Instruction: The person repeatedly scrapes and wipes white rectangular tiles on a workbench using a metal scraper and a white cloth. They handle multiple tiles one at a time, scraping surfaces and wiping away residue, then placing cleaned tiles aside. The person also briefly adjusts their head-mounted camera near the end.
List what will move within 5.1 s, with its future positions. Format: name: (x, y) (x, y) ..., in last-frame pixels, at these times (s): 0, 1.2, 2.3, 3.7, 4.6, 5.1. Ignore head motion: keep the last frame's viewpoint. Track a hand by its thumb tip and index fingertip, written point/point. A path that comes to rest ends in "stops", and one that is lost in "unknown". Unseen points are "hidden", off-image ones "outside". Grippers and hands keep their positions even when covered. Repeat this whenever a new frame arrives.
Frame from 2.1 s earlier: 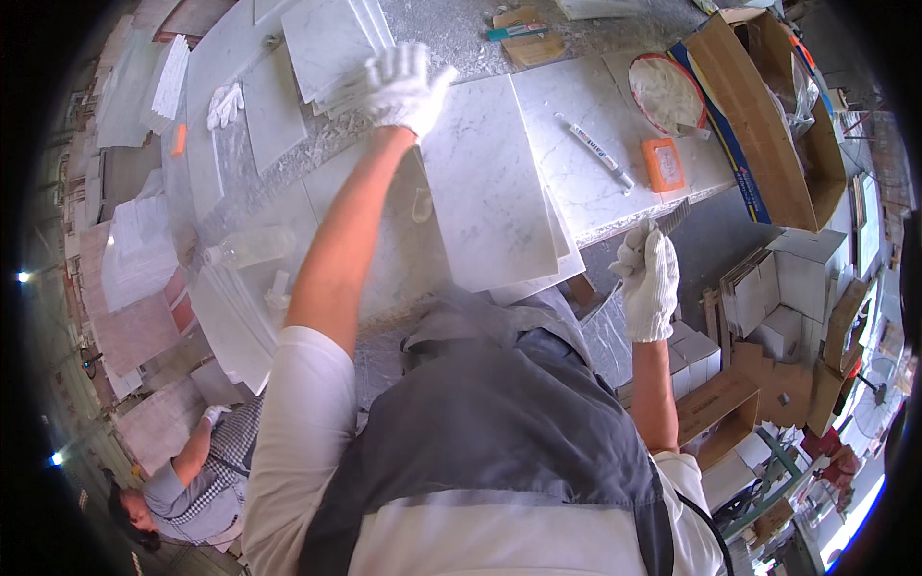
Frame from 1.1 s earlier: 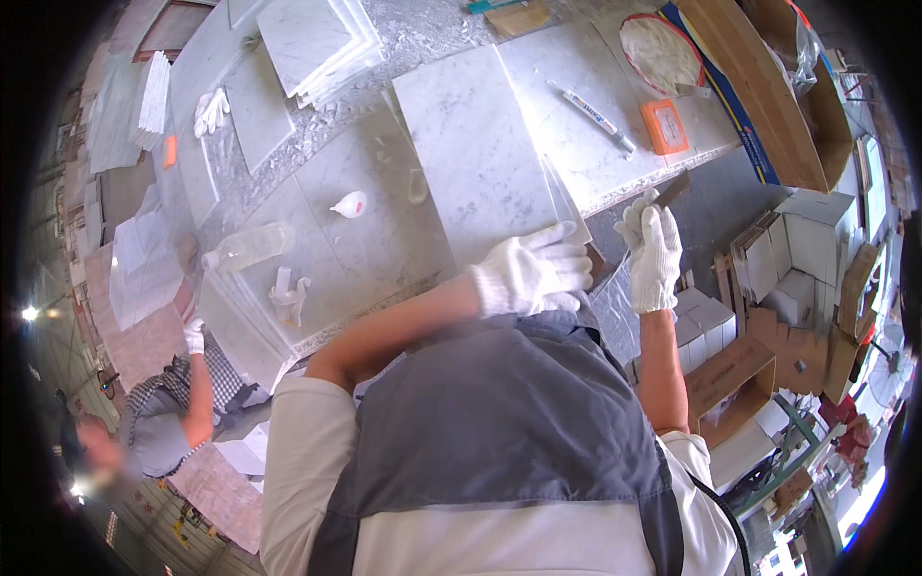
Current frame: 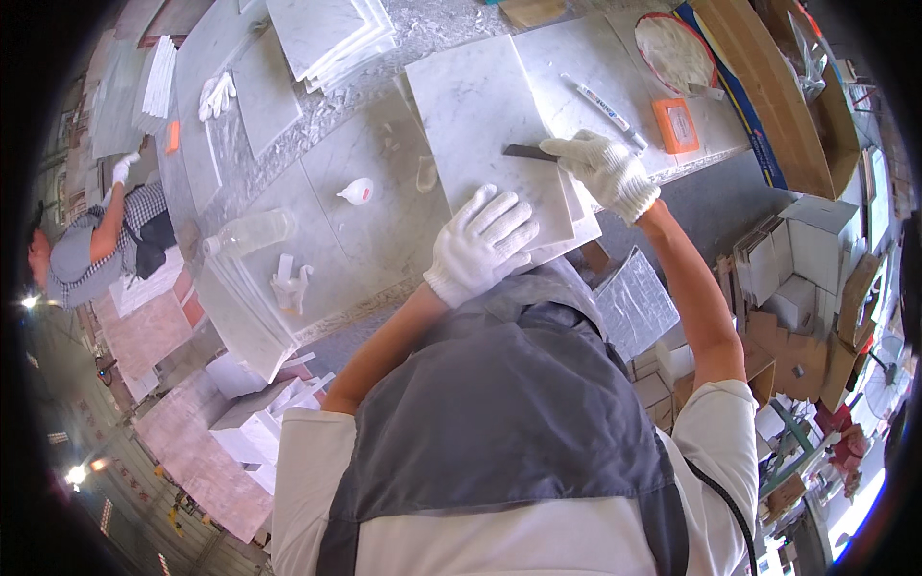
metal scraper blade: (529, 151) (527, 174) (589, 231) (632, 217) (625, 202) (613, 197)
small white cloth: (426, 174) (426, 174) (426, 174) (479, 130) (483, 112) (443, 52)
left hand: (525, 256)/(531, 226) (525, 253)/(518, 224) (479, 210)/(465, 181) (468, 137)/(463, 128) (461, 104)/(441, 110) (450, 71)/(429, 77)
right hand: (560, 160)/(547, 142) (574, 186)/(546, 168) (590, 250)/(582, 241) (627, 244)/(618, 238) (620, 232)/(609, 225) (612, 228)/(603, 222)

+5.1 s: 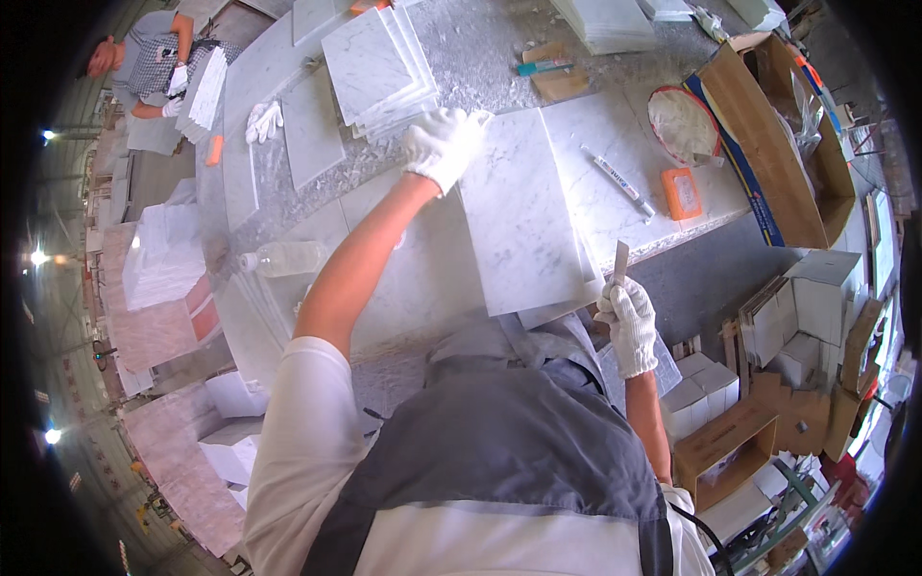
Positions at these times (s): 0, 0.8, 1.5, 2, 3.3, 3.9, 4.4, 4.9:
metal scraper blade: (621, 259) (640, 274) (637, 277) (650, 281) (626, 230) (652, 239) (652, 271) (651, 306)
small white cloth: (480, 118) (570, 216) (571, 204) (458, 137) (522, 144) (548, 236) (566, 325) (544, 304)
left hand: (485, 136)/(465, 140) (555, 204)/(545, 195) (561, 228)/(559, 210) (463, 150)/(458, 150) (524, 152)/(512, 151) (558, 195)/(549, 190) (540, 325)/(550, 323) (531, 324)/(541, 315)
right hand: (618, 287)/(610, 282) (634, 301)/(624, 294) (632, 304)/(621, 301) (644, 308)/(635, 301) (638, 260)/(617, 254) (639, 269)/(638, 262) (660, 294)/(652, 286) (638, 326)/(634, 323)

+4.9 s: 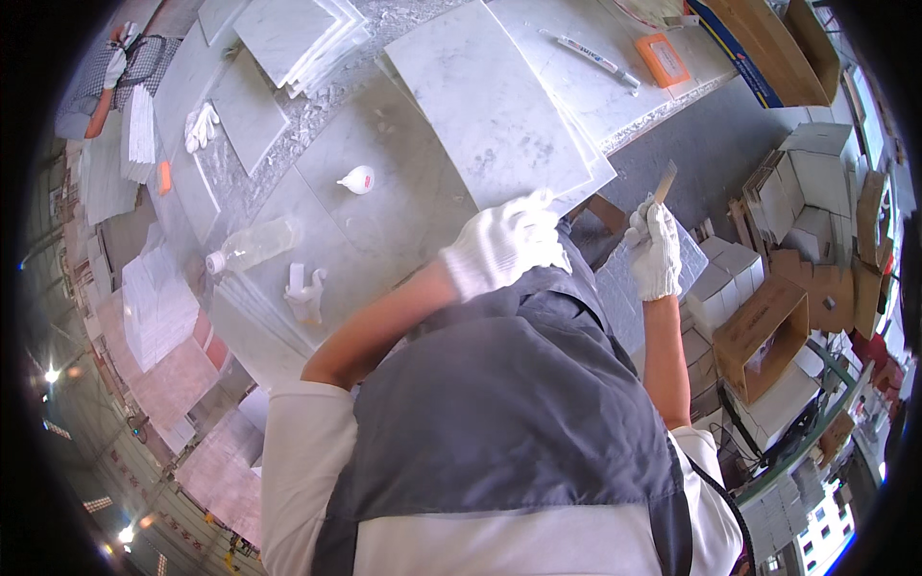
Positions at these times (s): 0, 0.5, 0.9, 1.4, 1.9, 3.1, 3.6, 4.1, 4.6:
metal scraper blade: (664, 183) (661, 128) (653, 26) (635, 14) (632, 15) (637, 40) (598, 202) (573, 198) (594, 204)
small white cloth: (547, 202) (479, 177) (426, 162) stops
small white glue bottle: (357, 180) (357, 180) (357, 180) (357, 180) (357, 180) (357, 180) (354, 176) (377, 174) (391, 180)
left hand: (540, 228)/(548, 215) (424, 189)/(418, 178) (434, 200)/(418, 193) (432, 205)/(416, 198) (430, 206)/(415, 199) (382, 198)/(341, 207) (366, 177)/(352, 175) (393, 173)/(378, 164) (410, 180)/(395, 162)
right hand: (656, 207)/(651, 205) (668, 158)/(672, 143) (666, 43)/(666, 35) (645, 24)/(643, 20) (645, 24)/(640, 19) (659, 59)/(654, 49) (614, 227)/(616, 212) (586, 226)/(593, 210) (593, 231)/(586, 222)

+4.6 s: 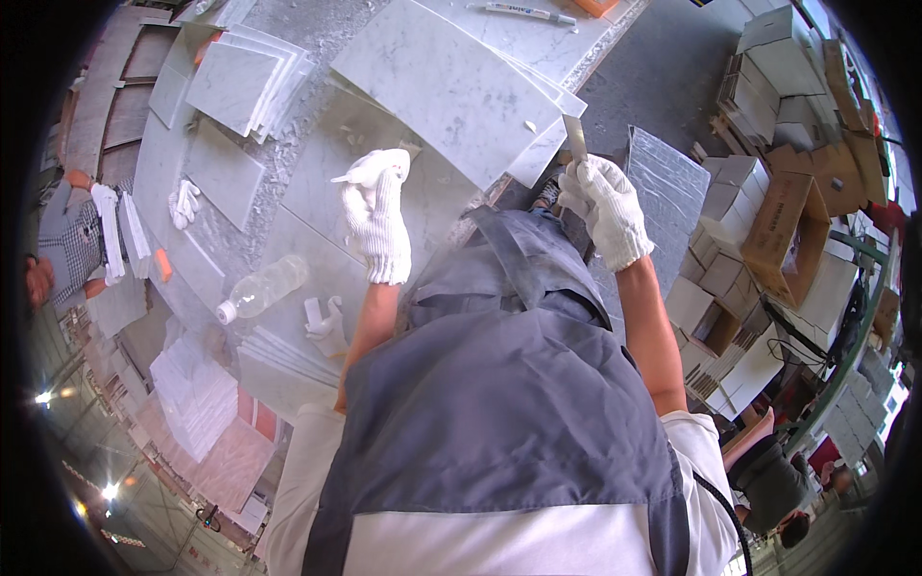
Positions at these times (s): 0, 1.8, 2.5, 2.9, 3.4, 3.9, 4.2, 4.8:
metal scraper blade: (575, 138) (512, 150) (526, 115) (591, 110) (607, 150) stops
small white glue bottle: (369, 170) (408, 154) (413, 145) (459, 133) (482, 126) stops
left hand: (391, 171)/(371, 161) (428, 165)/(405, 146) (434, 158)/(412, 142) (462, 146)/(453, 113) (467, 139)/(482, 112) (472, 132)/(485, 109) stops
right hand: (584, 163)/(575, 160) (532, 158)/(535, 154) (544, 128)/(550, 124) (607, 134)/(601, 119) (620, 174)/(612, 163) stops

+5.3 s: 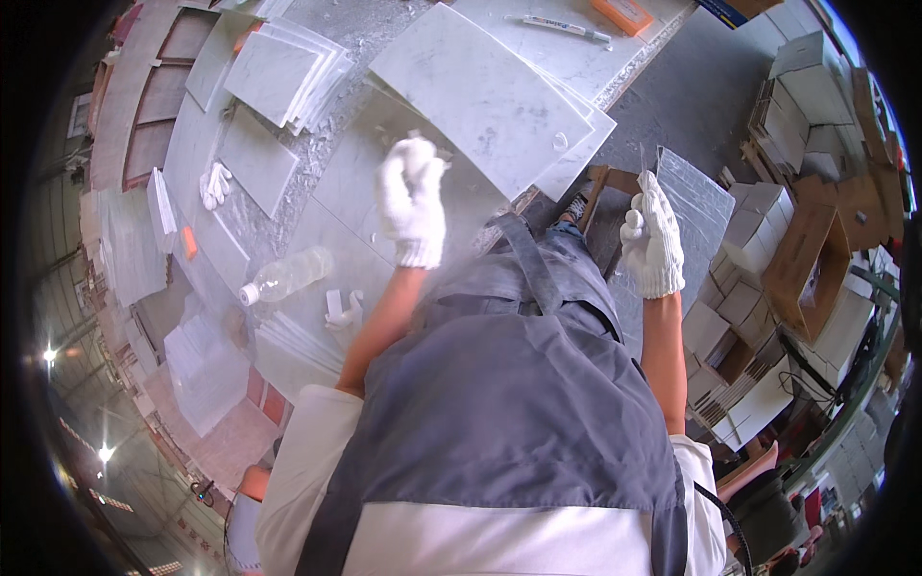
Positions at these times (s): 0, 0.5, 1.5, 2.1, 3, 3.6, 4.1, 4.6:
metal scraper blade: (643, 158) (625, 158) (651, 169) (654, 171) (630, 171) (633, 176) (620, 170) (630, 178)
small white glue bottle: (415, 150) (366, 177) stops
left hand: (435, 162)/(412, 145) (381, 179)/(360, 175) (559, 168)/(559, 112) (547, 156)/(559, 120) (553, 181)/(563, 135) (546, 178)/(546, 132) (546, 188)/(555, 139) (551, 126)/(545, 75)
right hand: (650, 194)/(643, 177) (627, 190)/(615, 174) (645, 199)/(638, 188) (649, 201)/(639, 192) (625, 193)/(619, 195) (634, 199)/(622, 200) (621, 198)/(609, 190) (629, 205)/(625, 200)

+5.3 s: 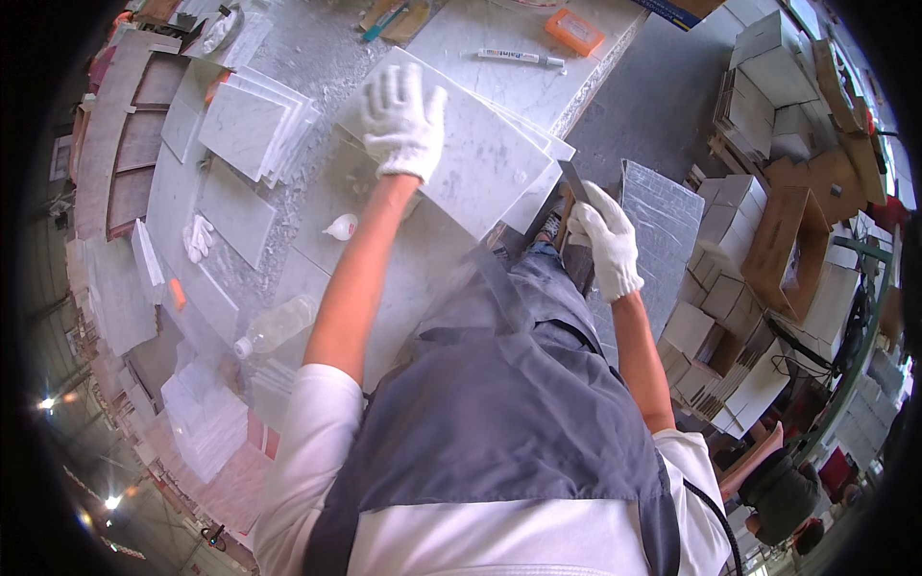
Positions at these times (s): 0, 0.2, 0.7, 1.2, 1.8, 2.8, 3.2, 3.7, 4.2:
metal scraper blade: (573, 181) (535, 160) (515, 160) (506, 167) (511, 167) (492, 235) (549, 294) (566, 252) (549, 253)
left hand: (442, 91)/(411, 65) (478, 124)/(459, 93) (475, 119)/(457, 90) (474, 118)/(458, 89) (472, 116)/(456, 88) (475, 117)/(461, 84) (552, 279)/(558, 247) (465, 245)/(464, 226) (406, 208)/(399, 197)
right hand: (584, 208)/(583, 188) (554, 188)/(554, 162) (541, 181)/(533, 159) (545, 178)/(521, 161) (558, 179)/(526, 161) (531, 247)/(499, 228) (580, 294)/(557, 274) (584, 280)/(569, 250) (570, 280)/(560, 247)

